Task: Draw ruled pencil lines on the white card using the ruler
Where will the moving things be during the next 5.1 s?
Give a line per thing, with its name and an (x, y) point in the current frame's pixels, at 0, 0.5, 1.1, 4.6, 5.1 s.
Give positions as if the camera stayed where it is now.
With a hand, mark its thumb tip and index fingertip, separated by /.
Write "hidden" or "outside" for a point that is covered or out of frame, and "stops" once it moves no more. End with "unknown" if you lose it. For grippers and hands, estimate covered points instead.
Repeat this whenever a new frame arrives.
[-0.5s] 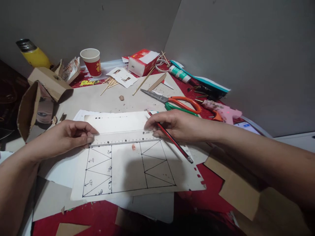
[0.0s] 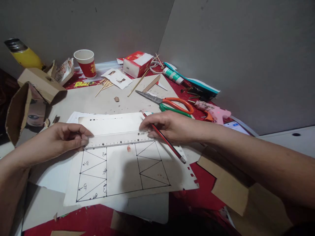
clear plastic ruler: (119, 139) (120, 136) (173, 87) (114, 158) (116, 158)
red pencil: (163, 137) (175, 133) (297, 138) (176, 161) (177, 156)
paper sheet with triangle diagram: (128, 157) (128, 157) (126, 153) (113, 126) (113, 126)
right hand: (151, 134)/(142, 133) (153, 132)/(148, 128) (219, 121)/(216, 108) (164, 146)/(154, 146) (163, 144)/(158, 147)

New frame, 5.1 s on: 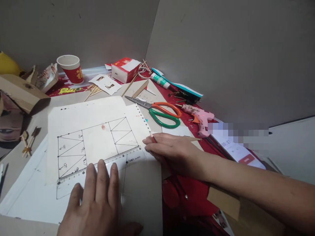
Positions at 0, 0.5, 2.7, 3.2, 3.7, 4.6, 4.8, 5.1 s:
clear plastic ruler: (106, 170) (107, 170) hidden hidden (112, 178) (130, 182) (128, 183) (125, 164)
red pencil: (168, 165) hidden (164, 91) (162, 95) (179, 110) (177, 186) (170, 185) (180, 179)
paper sheet with triangle diagram: (101, 136) (101, 136) (119, 97) (119, 100) stops

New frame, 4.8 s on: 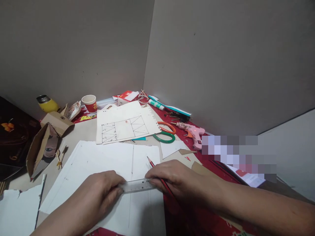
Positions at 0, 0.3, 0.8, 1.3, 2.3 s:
clear plastic ruler: (135, 186) (132, 170) (149, 108) (149, 104) (117, 144)
red pencil: (166, 186) (173, 181) (189, 129) (189, 125) (171, 146)
paper sheet with triangle diagram: (126, 124) (126, 124) (126, 124) (131, 124) (118, 174)
left hand: (121, 187)/(126, 194) (111, 175)/(116, 178) (96, 121)/(93, 120) (106, 118)/(103, 118) (104, 134)/(105, 129)
right hand: (151, 180)/(148, 186) (155, 165)/(149, 170) (163, 125)/(166, 126) (164, 121)/(166, 121) (142, 140)/(143, 140)

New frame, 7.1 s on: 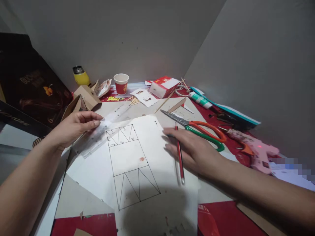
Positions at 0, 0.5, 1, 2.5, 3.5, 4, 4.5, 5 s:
clear plastic ruler: (105, 129) (102, 126) (101, 133) hidden (106, 134) (146, 156) (143, 153) (146, 151)
red pencil: (179, 153) (162, 121) (227, 85) (184, 169) (188, 172) (196, 205) (173, 174) (173, 182)
paper sheet with triangle diagram: (147, 169) (145, 167) (189, 109) (188, 113) stops
large white card: (98, 176) (98, 176) (98, 176) (133, 182) (140, 179) (143, 187) (139, 176) (139, 176)
right hand: (168, 146)/(162, 136) (156, 124)/(158, 118) (216, 82)/(220, 79) (177, 157)/(171, 154) (182, 166)/(181, 160) (191, 192)/(188, 189) (165, 165)/(161, 155) (167, 171)/(157, 159)

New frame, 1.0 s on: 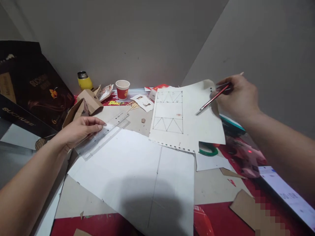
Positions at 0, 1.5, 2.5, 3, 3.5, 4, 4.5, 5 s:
clear plastic ruler: (103, 134) hidden (108, 136) (145, 158) (143, 155) (145, 153) (149, 153) (150, 153)
red pencil: (219, 94) (181, 171) (185, 174) (192, 205) (171, 176) (171, 184) (181, 183) (189, 182)
large white card: (138, 177) (132, 183) (139, 179) (142, 187) (138, 177) stops
right hand: (209, 91)/(213, 88) (175, 160)/(169, 156) (179, 168)/(179, 162) (188, 192)/(184, 190) (164, 167)/(160, 157) (165, 173)/(155, 161) (172, 170)/(161, 159) (174, 163)/(162, 152)

